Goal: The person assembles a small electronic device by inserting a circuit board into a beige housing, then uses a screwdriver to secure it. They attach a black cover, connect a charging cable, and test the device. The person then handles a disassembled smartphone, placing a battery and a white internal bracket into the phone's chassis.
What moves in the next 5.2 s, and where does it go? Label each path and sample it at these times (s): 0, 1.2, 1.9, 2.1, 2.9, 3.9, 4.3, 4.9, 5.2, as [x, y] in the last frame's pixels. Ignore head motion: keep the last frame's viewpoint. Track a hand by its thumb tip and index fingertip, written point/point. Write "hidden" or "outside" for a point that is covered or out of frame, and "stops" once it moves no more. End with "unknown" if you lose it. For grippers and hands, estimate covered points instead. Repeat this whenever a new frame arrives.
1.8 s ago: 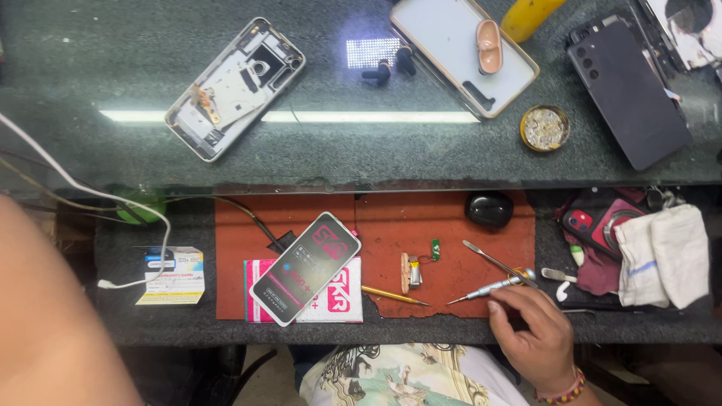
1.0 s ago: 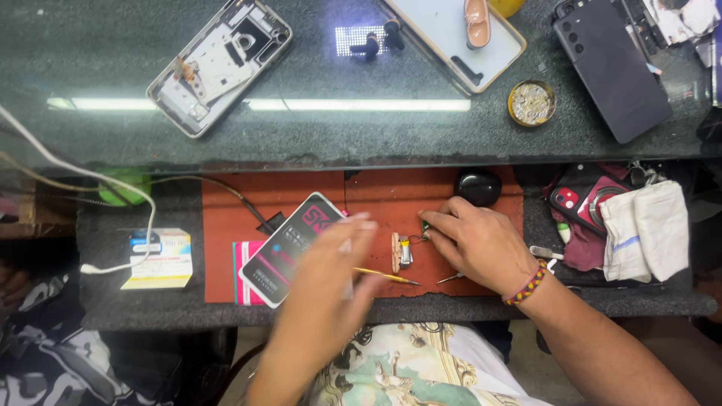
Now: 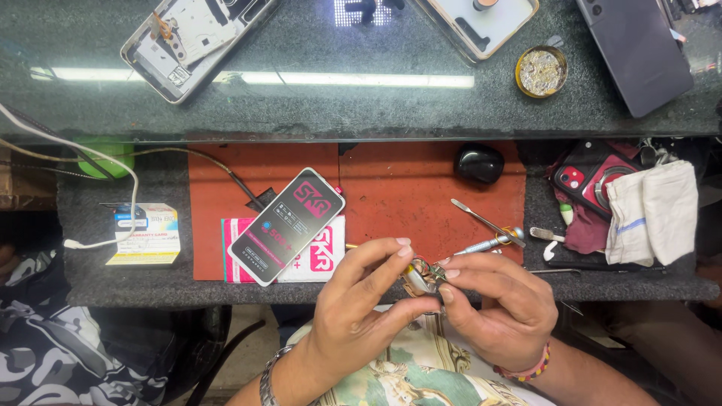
beige earbud case housing with battery: [416, 279] [415, 286] [421, 307] [423, 310] [423, 304] [436, 293] stops
small green circuit board: [438, 274] [447, 282] [451, 285] [463, 289] [430, 310] [439, 309] stops
left hand: [432, 307]/[408, 251] [437, 312]/[422, 273] [426, 342]/[430, 265] [422, 342]/[430, 260] [434, 317]/[412, 287] [418, 314]/[418, 286] stops
right hand: [444, 288]/[453, 274] [460, 303]/[466, 290] [472, 298]/[476, 283] [483, 302]/[489, 284] [438, 322]/[447, 309] [449, 322]/[455, 306] [444, 331]/[454, 317] [447, 325]/[453, 312] [449, 327]/[455, 310]

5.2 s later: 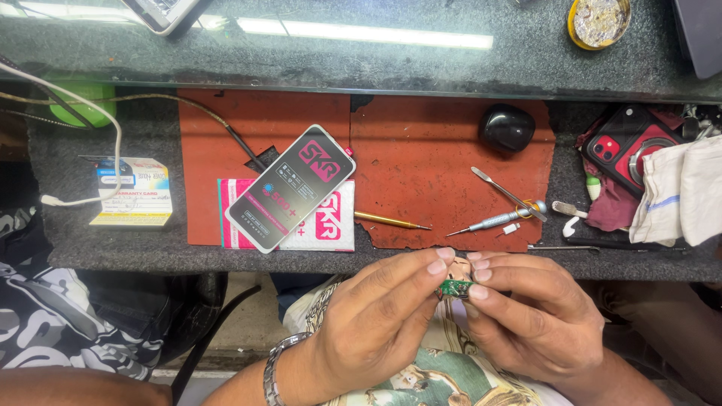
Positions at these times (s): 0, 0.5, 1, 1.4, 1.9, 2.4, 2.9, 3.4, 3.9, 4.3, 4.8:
beige earbud case housing with battery: [458, 272] [454, 277] [449, 277] [454, 278] [458, 284] [459, 287] [441, 289] [448, 272] [437, 261] stops
small green circuit board: [456, 289] [469, 280] [466, 279] [465, 291] [464, 301] [464, 305] [459, 282] [465, 284] [469, 289] [475, 305] [466, 299]
left hand: [436, 290]/[438, 261] [450, 299]/[437, 252] [455, 305]/[429, 245] [447, 303]/[434, 259] [441, 309]/[431, 269] [440, 308]/[432, 272] [444, 314]/[429, 257] [440, 294]/[446, 276] [432, 305]/[439, 294] [430, 301]/[434, 297] [431, 293]/[439, 289]
right hand: [462, 304]/[472, 287] [486, 294]/[495, 278] [483, 288]/[492, 277] [476, 304]/[484, 285] [471, 306]/[525, 285] [470, 304]/[515, 286] [500, 304]/[504, 287] [477, 301]/[471, 269] [468, 316]/[490, 298] [459, 332]/[480, 328] [487, 289]/[484, 279]

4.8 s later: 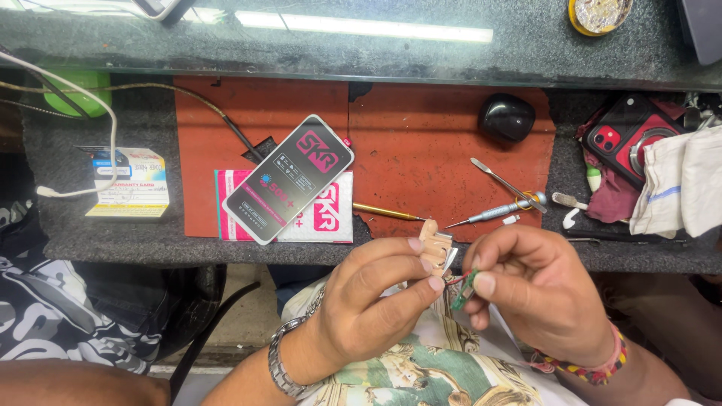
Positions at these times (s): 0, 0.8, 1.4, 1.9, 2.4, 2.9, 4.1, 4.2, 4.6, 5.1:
beige earbud case housing with battery: [434, 249] [438, 245] [438, 253] [445, 264] [452, 274] [444, 267] [445, 286] [448, 287] [443, 292] [445, 293]
small green circuit board: [465, 291] [464, 272] [462, 292] [460, 305] [462, 321] [462, 310] [468, 270] [474, 269] [461, 280] [455, 281]
left hand: [429, 285]/[438, 280] [437, 273]/[446, 267] [432, 291]/[435, 290] [436, 307]/[435, 302] [445, 320]/[440, 308] [429, 308]/[429, 299] [443, 311]/[439, 271] [441, 313]/[439, 269] [434, 311]/[433, 265] [440, 312]/[438, 277]
right hand: [487, 281]/[483, 271] [465, 292]/[490, 275] [467, 306]/[503, 286] [454, 317]/[479, 305] [458, 337]/[485, 328] [455, 328]/[482, 324] [497, 299]/[488, 274] [501, 290]/[498, 274] [487, 299]/[488, 279] [478, 304]/[480, 287]

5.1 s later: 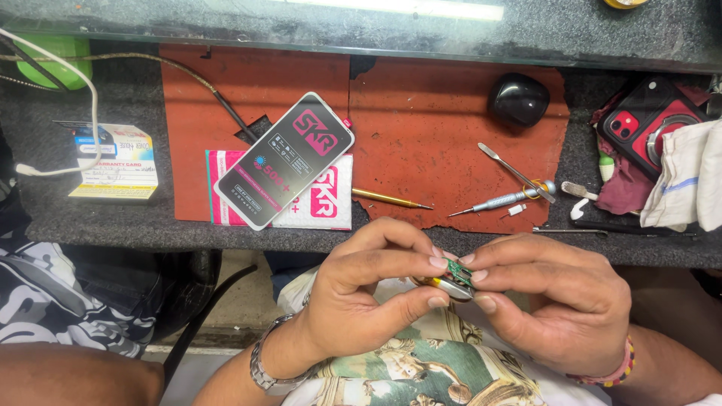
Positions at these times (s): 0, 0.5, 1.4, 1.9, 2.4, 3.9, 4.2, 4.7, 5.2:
beige earbud case housing with battery: [448, 285] [448, 287] [448, 291] [449, 294] [451, 294] [454, 290] [452, 299] [451, 290] [426, 279]
small green circuit board: [458, 273] [460, 277] [470, 272] [467, 269] [467, 277] [458, 308] [460, 320] [456, 312] [432, 298]
left hand: [442, 304]/[441, 268] [442, 312]/[445, 268] [440, 307]/[444, 253] [444, 310]/[446, 255] [445, 315]/[446, 262] [439, 348]/[438, 308] [440, 337]/[438, 326] [438, 330]/[438, 301] [418, 307]/[418, 263]
right hand: [480, 297]/[484, 279] [484, 291]/[482, 273] [495, 287]/[489, 270] [501, 281]/[489, 269] [491, 289]/[492, 277] [476, 327]/[485, 304] [478, 330]/[486, 309] [474, 316]/[489, 277] [448, 298]/[466, 273]

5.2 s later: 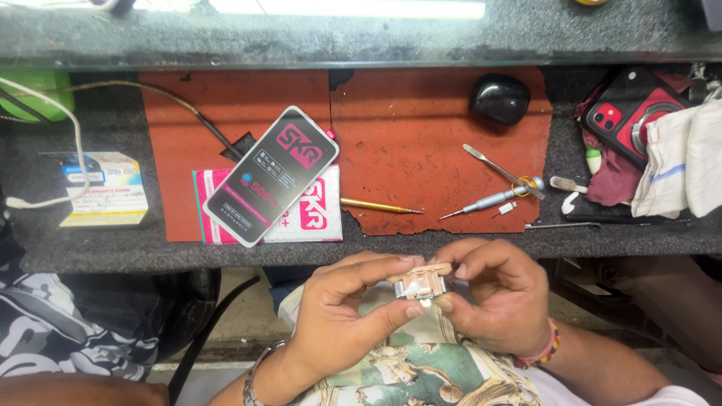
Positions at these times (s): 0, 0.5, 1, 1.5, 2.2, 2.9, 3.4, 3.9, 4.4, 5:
beige earbud case housing with battery: [422, 282] [372, 251] [377, 231] [374, 232] [375, 230] [369, 227] [375, 229] [382, 223] [435, 249] [434, 270]
small green circuit board: [429, 301] [382, 267] [389, 243] [382, 246] [384, 243] [380, 240] [384, 242] [390, 235] hidden hidden
gold screwdriver with black cap: [370, 205] [370, 205] [370, 205] [370, 205] [370, 205] [359, 206] outside [569, 44] [538, 148] [511, 223]
silver precision screwdriver: [494, 200] [494, 200] [494, 200] [509, 198] [576, 185] [477, 197] stops
flat metal pry tool: [503, 171] [503, 171] [461, 186] [433, 180] stops
yellow rubber band: [522, 186] [522, 186] [517, 190] [511, 194] [483, 195] [450, 196] stops
left hand: [415, 311]/[413, 267] [365, 274]/[361, 237] [372, 249]/[371, 215] [367, 252]/[366, 219] [369, 248]/[366, 215] [364, 247]/[361, 213] [367, 248]/[366, 216] [376, 243]/[373, 210] [427, 275]/[391, 168] [433, 298]/[425, 199]
right hand: [445, 299]/[461, 274] [463, 237]/[467, 224] [479, 210]/[469, 188] [533, 190]/[550, 170] [546, 200]/[545, 177] [394, 236]/[383, 215] outside outside [506, 167]/[512, 138] [481, 230]/[484, 205]

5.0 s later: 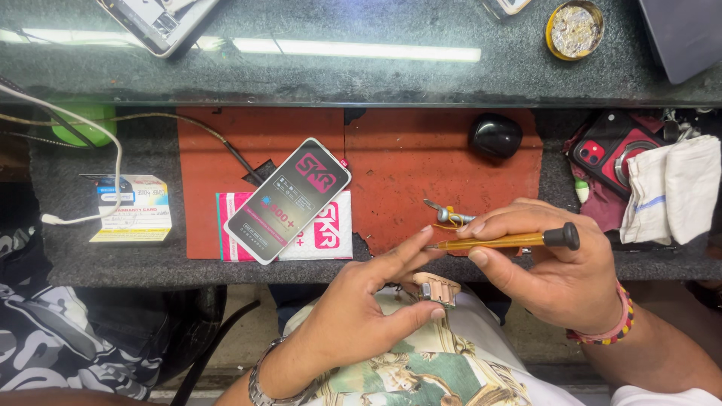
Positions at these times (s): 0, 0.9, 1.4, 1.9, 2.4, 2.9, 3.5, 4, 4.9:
beige earbud case housing with battery: [437, 290] [438, 295] [407, 244] [391, 231] [390, 230] [386, 223] [384, 223] [381, 226] [391, 225]
small green circuit board: hidden hidden [416, 257] [404, 239] [404, 238] [402, 227] stops
gold screwdriver with black cap: [505, 241] [497, 265] [527, 270] [481, 274] [473, 267] [463, 248] [455, 243] [451, 248] [516, 189]
left hand: [435, 317]/[428, 223] [435, 323]/[430, 230] [405, 264]/[400, 221] [389, 247]/[382, 216] [389, 245]/[383, 215] [392, 238]/[380, 210] [390, 239]/[376, 210] [387, 242]/[374, 214] [391, 242]/[389, 223]
right hand: [480, 252]/[482, 229] [470, 277]/[473, 250] [512, 274]/[512, 248] [464, 277]/[469, 255] [460, 271]/[462, 250] [460, 258]/[474, 248] [447, 256]/[472, 247] [438, 258]/[466, 248] [500, 193]/[530, 169]

